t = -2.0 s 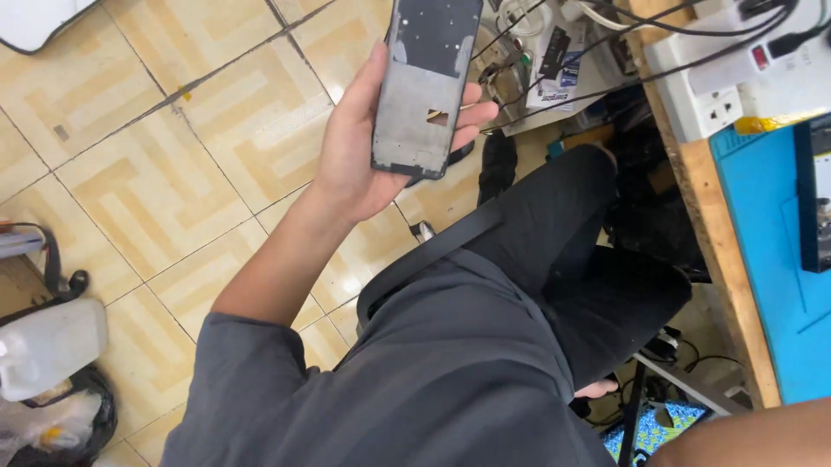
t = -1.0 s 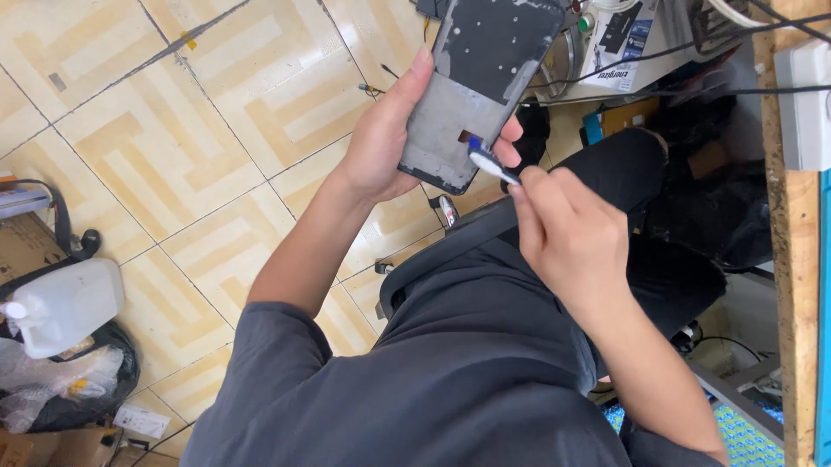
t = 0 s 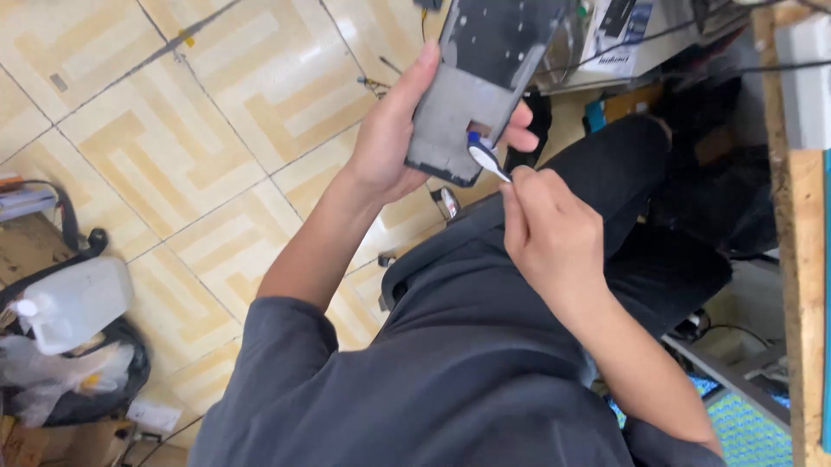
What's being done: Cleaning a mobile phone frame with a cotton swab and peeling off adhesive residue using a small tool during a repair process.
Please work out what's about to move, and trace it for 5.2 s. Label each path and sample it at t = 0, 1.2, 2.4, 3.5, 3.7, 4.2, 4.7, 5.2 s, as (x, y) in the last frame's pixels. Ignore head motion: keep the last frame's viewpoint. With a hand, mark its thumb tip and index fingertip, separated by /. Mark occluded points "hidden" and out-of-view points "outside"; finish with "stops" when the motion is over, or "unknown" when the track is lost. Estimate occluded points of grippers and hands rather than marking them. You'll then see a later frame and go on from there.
grey and black phone frame: (483, 78) (495, 71) (516, 60) (523, 63) (511, 59) (521, 69) (549, 131) (557, 160)
blue and white toothbrush: (509, 182) (498, 195) (527, 188) (555, 157) (526, 176) (549, 183) (591, 179) (580, 190)
left hand: (430, 54)/(513, 82) (446, 59)/(529, 109) (467, 68)/(560, 52) (474, 71)/(566, 55) (460, 67)/(553, 44) (473, 66)/(569, 42) (491, 60)/(578, 96) (479, 74)/(578, 114)
right hand: (506, 197)/(508, 189) (499, 205)/(503, 209) (538, 193)/(539, 200) (546, 180)/(549, 193) (523, 193)/(529, 214) (544, 189)/(550, 209) (599, 191)/(588, 155) (551, 218)/(561, 237)

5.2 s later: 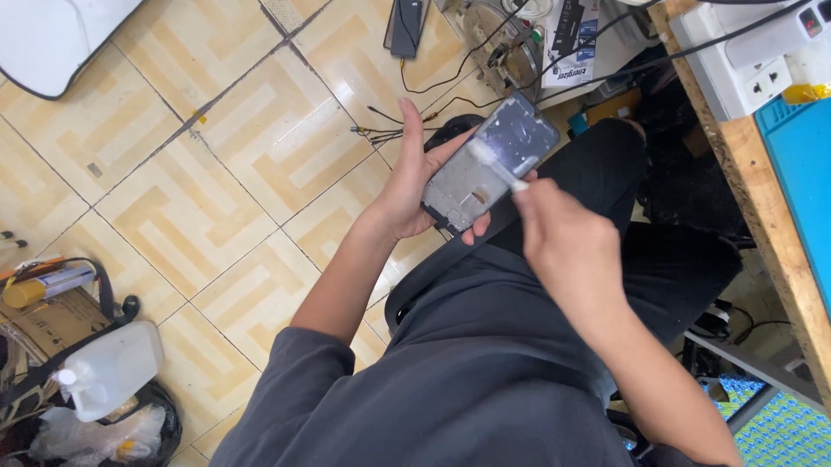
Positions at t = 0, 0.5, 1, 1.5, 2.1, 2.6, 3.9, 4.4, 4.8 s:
grey and black phone frame: (490, 163) (485, 168) (483, 153) (447, 109) (424, 72) (455, 87) (495, 185) (483, 171) (481, 168)
blue and white toothbrush: (523, 188) (496, 208) (493, 193) (482, 200) (507, 175) (474, 204) (599, 123) (564, 208) (551, 215)
left hand: (398, 100)/(507, 122) (391, 106)/(497, 130) (392, 99)/(505, 130) (406, 92)/(482, 108) (375, 88)/(472, 77) (396, 96)/(497, 94) (453, 154)/(510, 155) (458, 143)/(496, 131) (456, 140)/(490, 126)
right hand: (502, 217)/(515, 234) (507, 199)/(520, 215) (494, 210)/(511, 225) (482, 203)/(498, 223) (496, 206)/(502, 214) (502, 209)/(506, 212) (578, 162)/(581, 115) (561, 225)/(553, 206) (555, 227)/(551, 209)

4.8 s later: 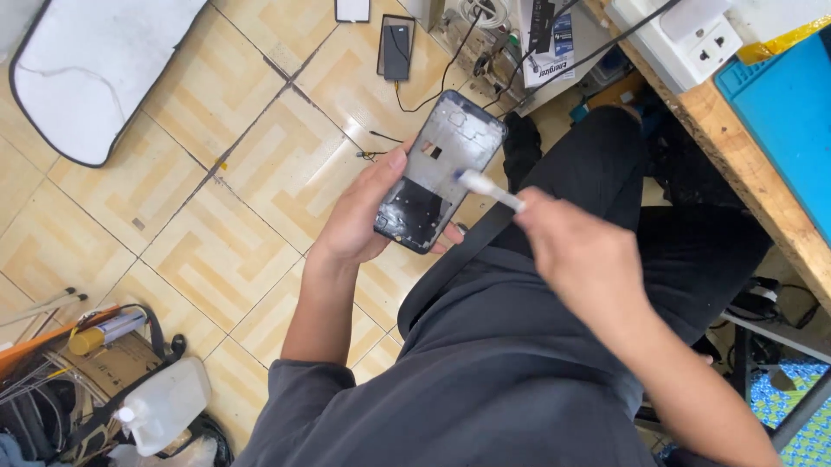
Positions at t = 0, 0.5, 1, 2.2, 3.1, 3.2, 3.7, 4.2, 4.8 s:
grey and black phone frame: (440, 171) (444, 162) (445, 144) (443, 125) (460, 178) (476, 188) (475, 192) (476, 187) (482, 188)
blue and white toothbrush: (518, 205) (512, 199) (486, 230) (477, 189) (574, 232) (578, 237) (543, 255) (568, 233) (548, 251)
left hand: (406, 150)/(446, 131) (409, 143)/(455, 125) (407, 132)/(448, 114) (410, 138)/(428, 100) (493, 222)/(443, 117) (496, 241)/(466, 130) (493, 250)/(468, 136) (493, 240)/(456, 130) (474, 240)/(463, 135)
right hand: (522, 216)/(518, 199) (503, 228)/(498, 226) (485, 243)/(482, 233) (477, 210)/(492, 225) (578, 238)/(566, 236) (582, 243)/(569, 236) (557, 251)/(556, 244) (566, 246)/(565, 240) (558, 254)/(560, 250)

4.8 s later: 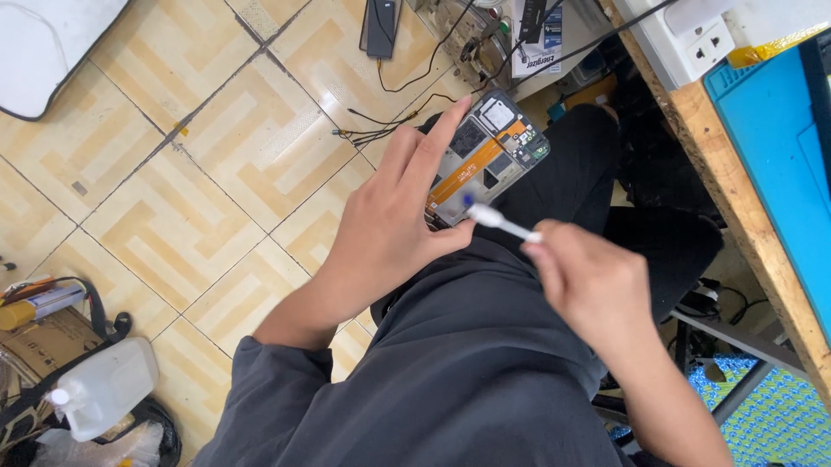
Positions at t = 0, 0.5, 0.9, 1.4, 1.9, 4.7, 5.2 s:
grey and black phone frame: (476, 166) (482, 188) (508, 250) (486, 195) (485, 199) (579, 181) outside
blue and white toothbrush: (532, 237) (720, 183) (596, 180) (601, 205) (583, 245) hidden hidden
left hand: (463, 220)/(463, 107) (474, 240)/(485, 101) (461, 262)/(595, 178) (425, 146)/(490, 88) (450, 133)/(516, 110) (587, 133)/(593, 109) outside
right hand: (542, 241)/(544, 237) (703, 210)/(657, 197) (555, 238)/(542, 212) (533, 232)/(538, 221) (587, 253)/(576, 241) outside (796, 414)/(820, 402)

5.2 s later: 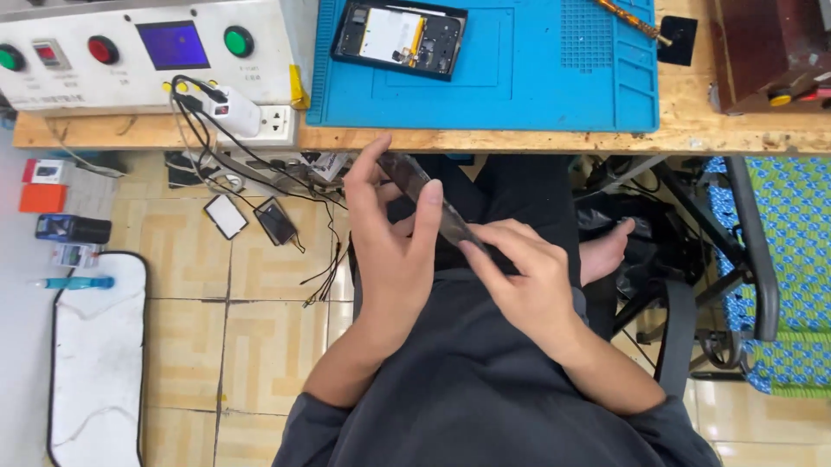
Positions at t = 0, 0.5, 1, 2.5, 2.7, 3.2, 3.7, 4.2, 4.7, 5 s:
grey and black phone frame: (428, 201) (482, 245) (409, 224) (477, 62) (491, 69) (511, 83) (519, 122) stops
small metal razor blade: hidden hidden hidden hidden outside outside (547, 58) (538, 65) (534, 65) (530, 68)
left hand: (432, 186)/(384, 138) (407, 197)/(446, 212) (405, 282)/(401, 162) (508, 93)/(437, 38) (530, 99)/(459, 51) (548, 124)/(456, 67) (468, 138)/(491, 111) (470, 131)/(491, 113) stops
right hand: (463, 244)/(460, 225) (550, 246)/(532, 234) (568, 174)/(573, 154) outside outside outside (555, 63)/(552, 56) (540, 70)/(540, 61) stops

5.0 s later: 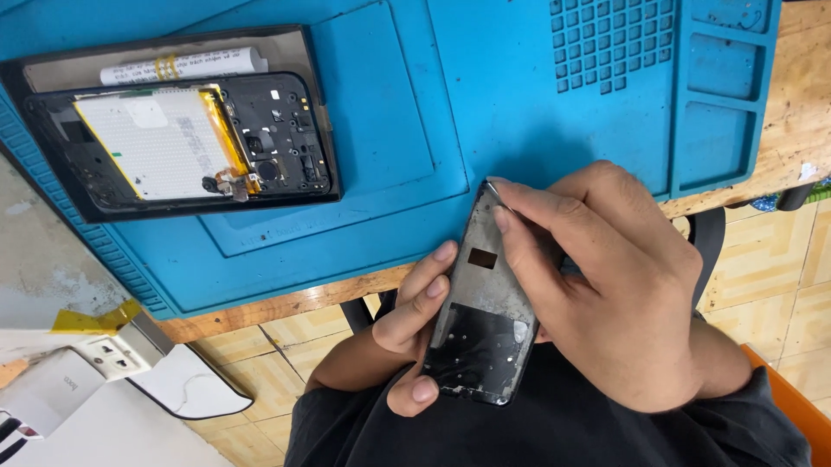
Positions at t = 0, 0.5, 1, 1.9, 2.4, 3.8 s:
small metal razor blade: (495, 195) (491, 204) (485, 215) (475, 237) (466, 261) (437, 335)
left hand: (421, 375)/(443, 287) (422, 374)/(443, 286) (420, 374)/(441, 285) (416, 373)/(439, 290) (421, 368)/(436, 292) (428, 353)/(448, 270)
right hand: (506, 204)/(502, 183) (502, 213)/(496, 194) (502, 224)/(491, 206) (488, 251)/(479, 224) (478, 276)/(474, 256) (455, 354)/(444, 329)

